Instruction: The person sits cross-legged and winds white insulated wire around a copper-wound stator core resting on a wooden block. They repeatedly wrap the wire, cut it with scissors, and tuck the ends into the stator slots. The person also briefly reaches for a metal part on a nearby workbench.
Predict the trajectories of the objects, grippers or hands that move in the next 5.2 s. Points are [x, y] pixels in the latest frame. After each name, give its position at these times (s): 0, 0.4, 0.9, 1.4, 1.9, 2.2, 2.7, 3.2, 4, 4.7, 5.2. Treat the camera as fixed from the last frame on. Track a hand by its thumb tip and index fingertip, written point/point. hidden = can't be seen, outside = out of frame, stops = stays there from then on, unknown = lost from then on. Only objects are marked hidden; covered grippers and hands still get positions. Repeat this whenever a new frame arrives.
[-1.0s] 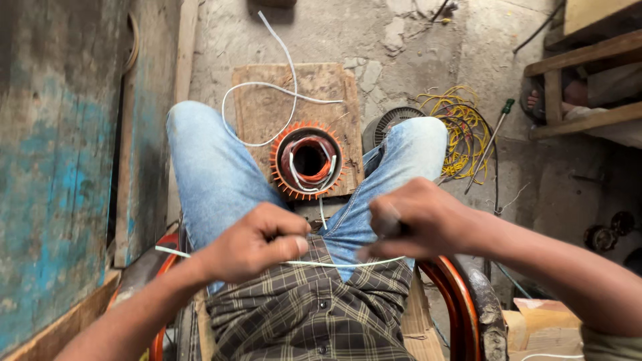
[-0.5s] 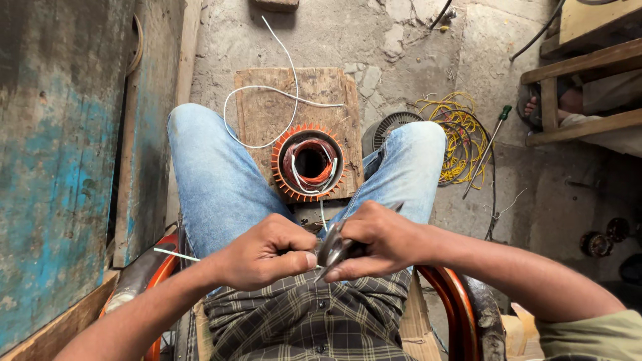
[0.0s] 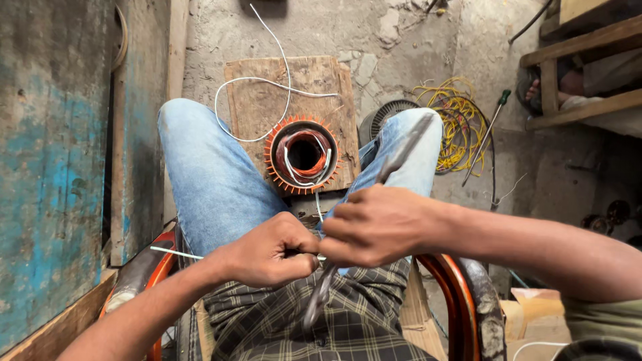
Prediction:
metal scissors: [363, 213] [379, 239] [353, 224] [451, 185] [386, 230] [386, 230] [357, 220] [361, 203] [421, 214] [365, 242] [383, 209]
thin copper wire: hidden hidden [164, 177] [160, 156] [323, 225] [327, 226] [231, 175] [230, 176] [236, 187] [290, 223] [333, 251]
left hand: [310, 264]/[292, 260] [324, 277]/[298, 272] [324, 257]/[300, 248] [311, 237]/[281, 248] [312, 227]/[290, 247] [317, 230]/[295, 249] [305, 221]/[291, 226] [307, 222]/[285, 236] [304, 224]/[280, 233] [315, 264]/[293, 272] [313, 241]/[292, 254]
right hand: [338, 257]/[352, 240] [358, 287]/[375, 252] [338, 255]/[353, 245] [454, 191]/[443, 210] [339, 235]/[344, 221] [346, 226]/[343, 216] [339, 227]/[337, 230] [340, 227]/[343, 218] [363, 252]/[397, 236] [351, 287]/[364, 262] [365, 242]/[379, 229]

